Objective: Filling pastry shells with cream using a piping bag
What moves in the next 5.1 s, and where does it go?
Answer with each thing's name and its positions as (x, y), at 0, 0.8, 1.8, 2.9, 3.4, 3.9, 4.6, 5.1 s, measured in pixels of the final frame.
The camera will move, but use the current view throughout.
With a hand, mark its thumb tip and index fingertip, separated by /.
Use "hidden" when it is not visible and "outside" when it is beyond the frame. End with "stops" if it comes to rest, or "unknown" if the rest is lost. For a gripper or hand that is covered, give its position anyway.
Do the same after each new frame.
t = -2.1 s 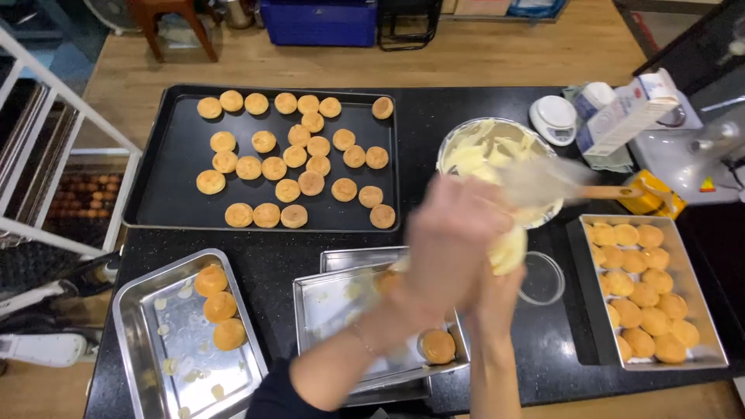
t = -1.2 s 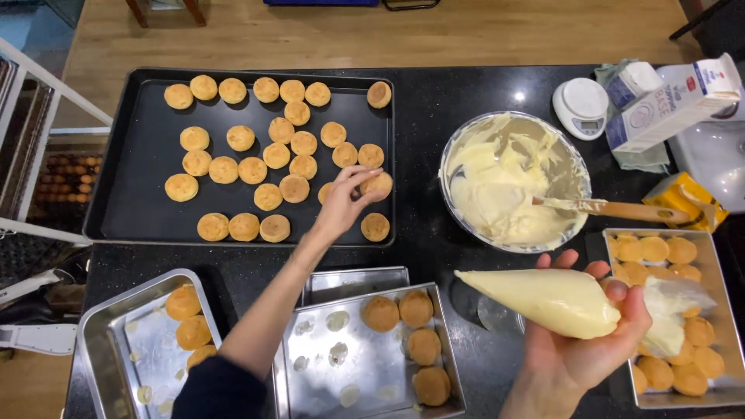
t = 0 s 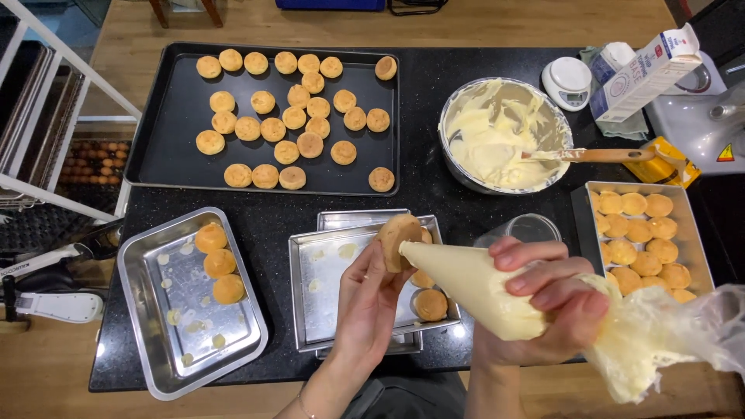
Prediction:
cream-filled piping bag: (501, 293) (537, 271) (574, 256) (623, 243) (640, 202) (662, 197) (621, 212) (633, 231)
round golden pastry shell: (399, 241) (426, 233) (458, 223) (516, 213) (518, 188) (489, 163) (503, 200) (530, 217)
left hand: (381, 252)/(400, 229) (402, 240)/(428, 221) (438, 229)/(455, 209) (490, 204)/(511, 188) (517, 192)/(503, 170) (492, 176)/(488, 152) (478, 193)/(496, 188) (518, 226)/(504, 193)
right hand: (602, 300)/(538, 308) (653, 266)/(580, 287) (703, 248)/(629, 278) outside/(676, 258) outside/(682, 207) outside/(717, 220) (731, 202)/(689, 206) outside/(712, 228)

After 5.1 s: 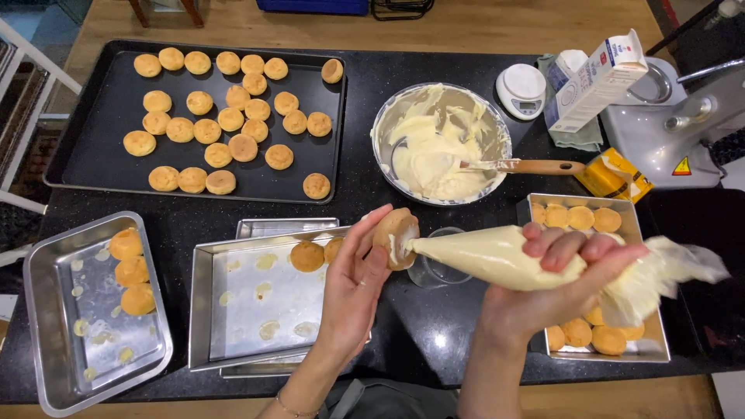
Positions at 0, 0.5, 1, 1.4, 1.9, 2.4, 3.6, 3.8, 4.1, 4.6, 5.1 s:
cream-filled piping bag: (512, 257) (537, 293) (502, 301) (561, 269) (565, 239) (555, 248) (367, 272) (356, 291) (334, 271) (337, 316) (334, 319)
round golden pastry shell: (397, 239) (396, 247) (402, 237) (386, 179) (391, 176) (336, 236) (315, 290) stops
round golden pastry shell: (192, 179) (192, 179) (192, 179) (192, 179) (192, 179) (192, 179) (192, 179) (211, 182) (193, 160) (276, 269) (275, 273)
left hand: (385, 248)/(389, 209) (366, 247)/(395, 214) (376, 231)/(411, 213) (376, 170)/(381, 156) (408, 187)/(398, 164) (352, 245)/(324, 210) (183, 196)/(184, 190) (212, 192)/(211, 165) (194, 173)/(189, 166) (269, 275)/(288, 253) (258, 275)/(279, 263)
right hand: (645, 257)/(589, 257) (701, 358)/(620, 317) (623, 397)/(553, 340) (716, 280)/(646, 287) (696, 259)/(637, 251) (676, 241)/(631, 247) (428, 242)/(401, 266) (423, 266)/(395, 286) (406, 265)/(381, 269) (444, 372)/(399, 332) (455, 377)/(404, 339)

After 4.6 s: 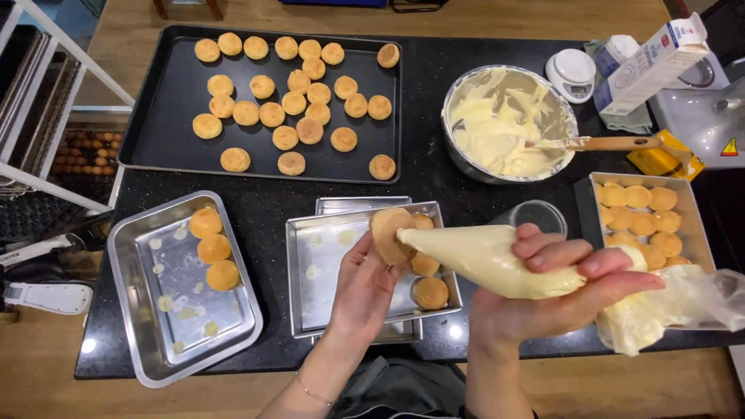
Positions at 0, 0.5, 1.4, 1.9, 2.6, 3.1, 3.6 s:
cream-filled piping bag: (506, 261) (508, 262) (505, 261) (507, 255) (475, 257) (474, 254) (554, 235)
round golden pastry shell: (392, 234) (402, 234) (401, 233) (405, 232) (392, 240) (392, 239) (401, 168)
left hand: (388, 239)/(398, 220) (386, 236)/(397, 227) (379, 240)/(392, 224) (380, 244)/(393, 219) (351, 236)/(385, 213) (346, 239)/(384, 213) (362, 163)/(409, 160)
right hand: (649, 296)/(583, 268) (667, 298)/(590, 274) (655, 282)/(579, 277) (655, 263)/(576, 270) (595, 271)/(541, 258) (590, 256)/(532, 249) (701, 232)/(649, 213)

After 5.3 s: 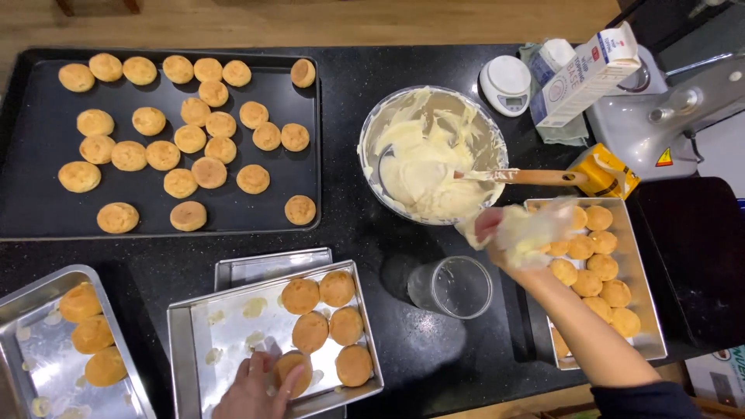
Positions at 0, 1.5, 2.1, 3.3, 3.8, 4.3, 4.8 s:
cream-filled piping bag: (512, 233) (361, 316) (400, 313) (376, 383) outside outside outside
round golden pastry shell: (292, 372) outside (291, 394) (310, 402) stops
round golden pastry shell: (189, 216) (189, 216) (189, 216) (265, 326) (270, 359) (265, 373) (273, 379)
left hand: (302, 363)/(269, 358) (413, 351)/(423, 364) (300, 382)/(296, 369) (245, 322)/(273, 300) (254, 375)/(275, 329) (250, 387)/(276, 345) (255, 396)/(279, 352)
right hand: (492, 236)/(487, 235) (393, 273)/(403, 247) (434, 270)/(428, 283) (469, 371)/(424, 364) outside outside outside

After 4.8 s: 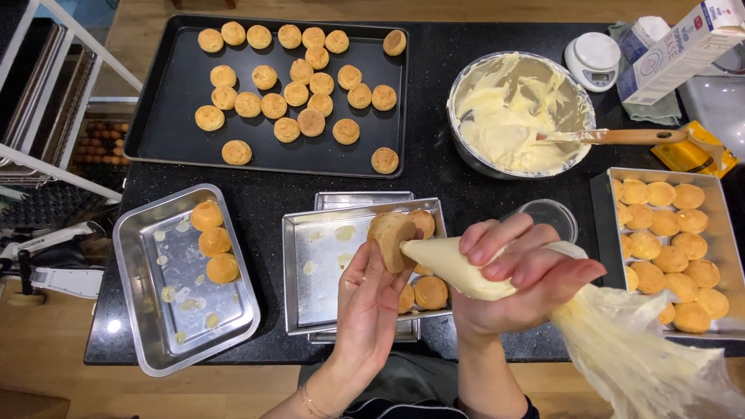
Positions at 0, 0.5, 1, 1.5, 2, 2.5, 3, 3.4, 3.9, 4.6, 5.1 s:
cream-filled piping bag: (475, 268) (468, 264) (476, 259) (478, 253) (448, 287) (430, 307) (450, 304) (617, 268) (625, 238) (481, 274) (396, 307)
round golden pastry shell: (404, 298) (404, 298) (404, 298) (404, 298) (404, 298) (404, 298) (404, 298) (404, 298) (401, 292) (397, 287) (340, 303)
round golden pastry shell: (392, 241) (396, 241) (399, 239) (406, 241) (384, 266) (369, 278) (355, 255) (347, 230) (355, 231) stops
left hand: (378, 251)/(392, 230) (376, 252)/(387, 232) (372, 250)/(393, 230) (384, 255)/(392, 231) (357, 248)/(390, 231) (342, 264)/(374, 241) (321, 243)/(364, 235) (357, 225)/(333, 225) (413, 301)/(378, 277) (361, 278)/(400, 253) (320, 299)/(351, 267)
right hand: (596, 273)/(513, 285) (594, 263)/(513, 281) (598, 250)/(522, 273) (606, 245)/(529, 260) (563, 297)/(495, 289) (544, 317)/(480, 310) (509, 263)/(473, 282) (700, 214)/(673, 233) (701, 167)/(653, 190) (581, 247)/(528, 242) (508, 312)/(454, 294)

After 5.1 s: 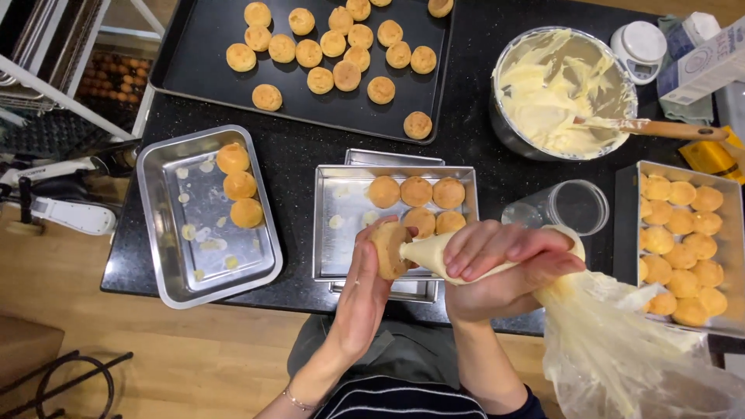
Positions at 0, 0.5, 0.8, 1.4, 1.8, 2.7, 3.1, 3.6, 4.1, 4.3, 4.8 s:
cream-filled piping bag: (454, 256) (438, 249) (467, 242) (612, 242) (709, 226) (657, 226) (650, 211) (565, 162) (583, 165) (599, 157) outside
round golden pastry shell: (390, 249) (380, 243) (398, 237) (406, 249) (425, 258) stops
round golden pastry shell: (320, 80) (320, 80) (320, 80) (320, 80) (320, 80) (320, 80) (320, 80) (320, 80) (321, 90) (348, 66) (564, 203)
left hand: (366, 245)/(393, 221) (357, 237)/(391, 217) (388, 246)/(400, 209) (422, 261)/(392, 234) (474, 240)/(453, 221) (693, 11)/(658, 96) (626, 55)/(612, 101) (414, 69)/(421, 71) (330, 97)/(317, 78) (353, 67)/(341, 62) (570, 204)/(573, 191)
right hand: (574, 268)/(515, 249) (557, 260)/(501, 245) (579, 242)/(526, 225) (715, 194)/(677, 203) outside/(732, 158) (681, 180)/(656, 247) (697, 161)/(639, 116) (599, 124)/(573, 147) (653, 127)/(600, 139) (658, 119)/(618, 133) outside

